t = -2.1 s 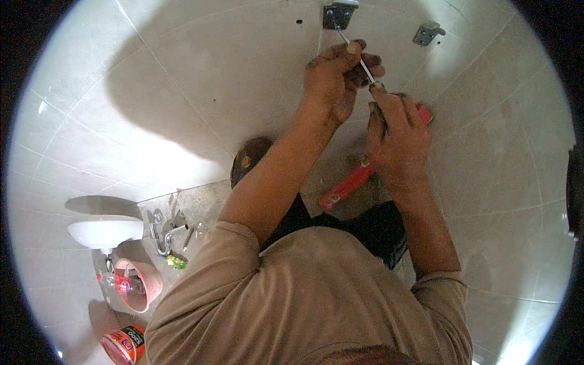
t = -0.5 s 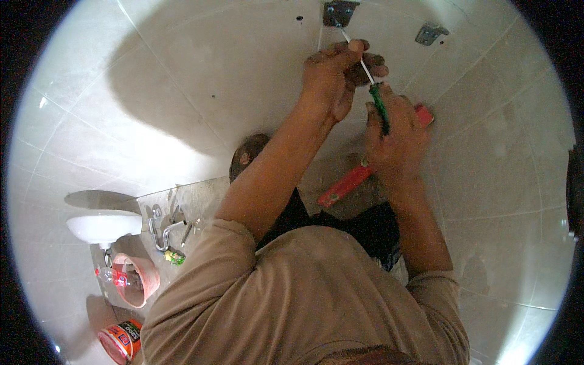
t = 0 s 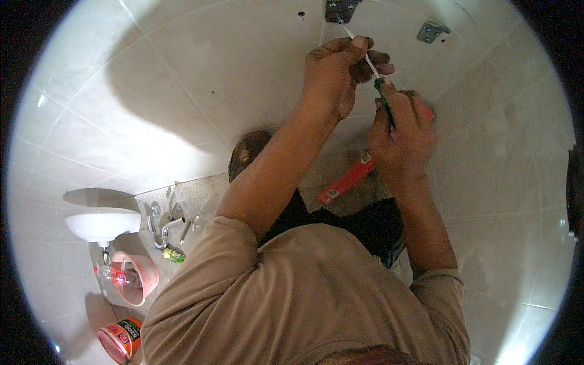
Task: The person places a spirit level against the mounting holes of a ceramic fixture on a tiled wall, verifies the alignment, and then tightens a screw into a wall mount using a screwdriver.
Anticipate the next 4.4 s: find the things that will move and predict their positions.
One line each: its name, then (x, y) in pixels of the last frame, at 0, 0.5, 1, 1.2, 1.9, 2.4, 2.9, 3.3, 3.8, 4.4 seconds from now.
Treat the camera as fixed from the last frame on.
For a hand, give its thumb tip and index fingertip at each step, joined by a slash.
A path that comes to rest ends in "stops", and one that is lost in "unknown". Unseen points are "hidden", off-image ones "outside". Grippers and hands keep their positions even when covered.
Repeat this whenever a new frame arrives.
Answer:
green-handled screwdriver: (378, 78) (376, 80) (370, 82) (366, 83) (369, 83) (378, 83) (377, 83) (374, 84) (387, 81) (394, 85)
small silver screw: (340, 21) (338, 22) (340, 20) (341, 22) (340, 23) (340, 22) (350, 24) (348, 23) (343, 18) (353, 21)
left hand: (360, 38)/(368, 44) (353, 38)/(365, 41) (352, 40)/(359, 44) (347, 41)/(354, 44) (347, 36)/(358, 41) (348, 37)/(357, 41) (353, 36)/(361, 40) (351, 38)/(357, 36) (360, 35)/(370, 40) (364, 35)/(374, 37)
right hand: (384, 101)/(388, 87) (388, 101)/(391, 90) (386, 106)/(378, 94) (370, 105)/(376, 91) (379, 102)/(373, 93) (386, 98)/(387, 90) (382, 102)/(385, 91) (376, 102)/(382, 88) (385, 100)/(393, 88) (404, 106)/(409, 95)

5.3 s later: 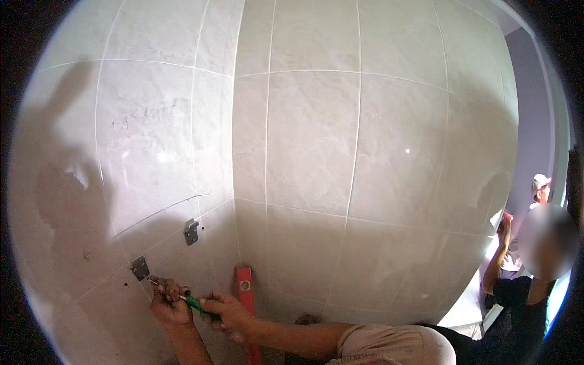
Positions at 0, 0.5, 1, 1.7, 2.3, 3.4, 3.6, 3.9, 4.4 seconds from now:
green-handled screwdriver: (189, 300) (200, 287) (197, 286) (194, 289) (193, 288) (205, 294) (225, 297) (253, 313) (274, 333)
small silver screw: (148, 277) (158, 265) (154, 266) (151, 265) hidden hidden hidden hidden hidden
left hand: (153, 284)/(157, 280) (167, 268)/(168, 262) (159, 269)/(164, 264) (146, 268)/(153, 263) (148, 264)/(152, 261) (148, 263)/(155, 263) (145, 263)/(153, 262) (146, 263)/(154, 262) (140, 258)/(145, 257)
right hand: (196, 300)/(195, 290) (210, 298)/(211, 292) (208, 299)/(206, 290) (203, 298)/(199, 286) (207, 295)/(196, 282) (218, 302)/(205, 284) (234, 307)/(228, 292) (258, 321)/(256, 311) (277, 337)/(276, 332)

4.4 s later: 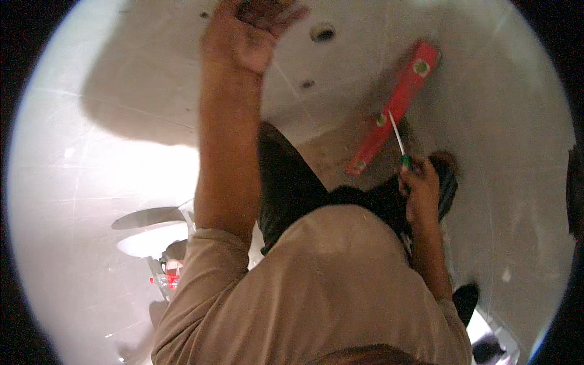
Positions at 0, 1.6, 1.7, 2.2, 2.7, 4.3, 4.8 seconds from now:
green-handled screwdriver: (404, 156) (425, 36) (417, 25) (412, 25) (415, 25) (407, 27) (411, 15)
left hand: outside (384, 10)/(388, 21) outside/(397, 4) outside outside outside outside
right hand: (403, 164)/(407, 156) (432, 55)/(435, 43) (426, 42)/(428, 30) (421, 40)/(422, 31) (425, 38)/(420, 28) (406, 43)/(414, 31) (421, 29)/(427, 22)

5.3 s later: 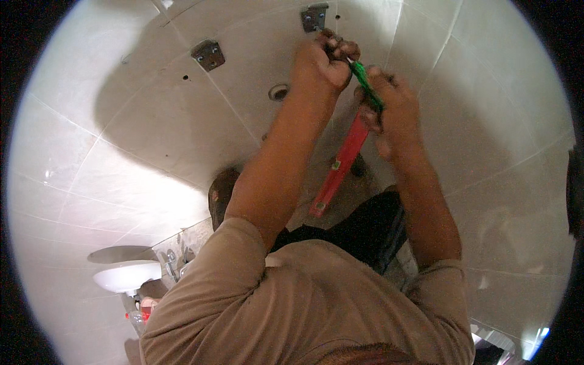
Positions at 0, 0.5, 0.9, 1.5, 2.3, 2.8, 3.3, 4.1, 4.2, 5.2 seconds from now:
green-handled screwdriver: (354, 65) (370, 71) (379, 73) (375, 74) (375, 73) (375, 75) (381, 76) (381, 73) (380, 73) (389, 79)
small silver screw: (318, 29) (334, 30) (339, 31) (340, 30) (330, 27) (334, 30) (341, 34) (337, 28) (336, 29) (342, 28)
left hand: (322, 32)/(327, 34) (339, 34)/(345, 35) (344, 36)/(350, 37) (341, 38)/(349, 39) (340, 34)/(350, 39) (347, 34)/(350, 37) (350, 39)/(359, 39) (346, 36)/(356, 38) (345, 37)/(355, 39) (348, 33)/(360, 35)
right hand: (365, 82)/(366, 76) (383, 84)/(386, 76) (389, 86)/(391, 81) (380, 94)/(384, 86) (381, 93)/(383, 86) (387, 99)/(388, 93) (387, 95)/(392, 86) (389, 95)/(396, 86) (389, 95)/(396, 86) (400, 99)/(402, 89)

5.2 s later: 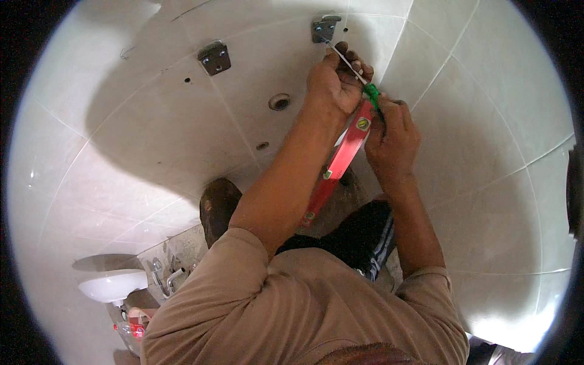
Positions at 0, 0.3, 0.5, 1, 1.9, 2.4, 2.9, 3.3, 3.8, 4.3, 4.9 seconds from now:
green-handled screwdriver: (369, 88) (363, 88) (363, 88) (363, 87) (366, 90) (366, 88) (359, 92) (372, 94) (384, 169) (369, 197) (359, 202)
left hand: (330, 44)/(341, 46) (325, 44)/(338, 45) (326, 46)/(340, 47) (325, 45)/(337, 45) (333, 47)/(338, 43) (331, 46)/(341, 43) (322, 46)/(330, 42) (324, 37)/(326, 36) (325, 38)/(333, 38) (317, 36)/(327, 33) (317, 37)/(322, 37)
right hand: (379, 107)/(381, 97) (373, 112)/(374, 104) (371, 113)/(375, 98) (377, 105)/(375, 100) (373, 111)/(368, 104) (373, 105)/(379, 90) (363, 106)/(363, 93) (378, 110)/(379, 92) (381, 179)/(387, 169) (366, 205)/(373, 197) (357, 209)/(360, 203)

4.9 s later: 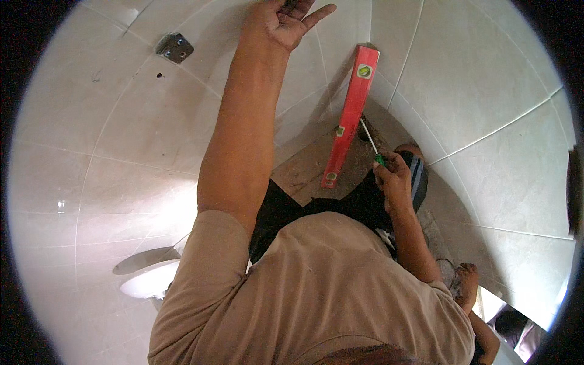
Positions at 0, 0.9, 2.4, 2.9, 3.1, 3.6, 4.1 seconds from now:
green-handled screwdriver: (377, 155) (369, 155) (342, 193) (341, 191) (341, 192) (338, 191) (346, 188)
small silver screw: hidden outside (263, 7) (265, 6) (271, 5) (268, 6) hidden
left hand: outside outside (266, 6)/(270, 2) (261, 6)/(270, 9) (268, 4)/(274, 6) (265, 7)/(272, 5) (301, 133)/(298, 132)
right hand: (375, 163)/(379, 156) (367, 161)/(371, 154) (342, 196)/(340, 195) (341, 195)/(339, 193) (341, 194)/(339, 190) (340, 193)/(337, 192) (344, 193)/(344, 189)

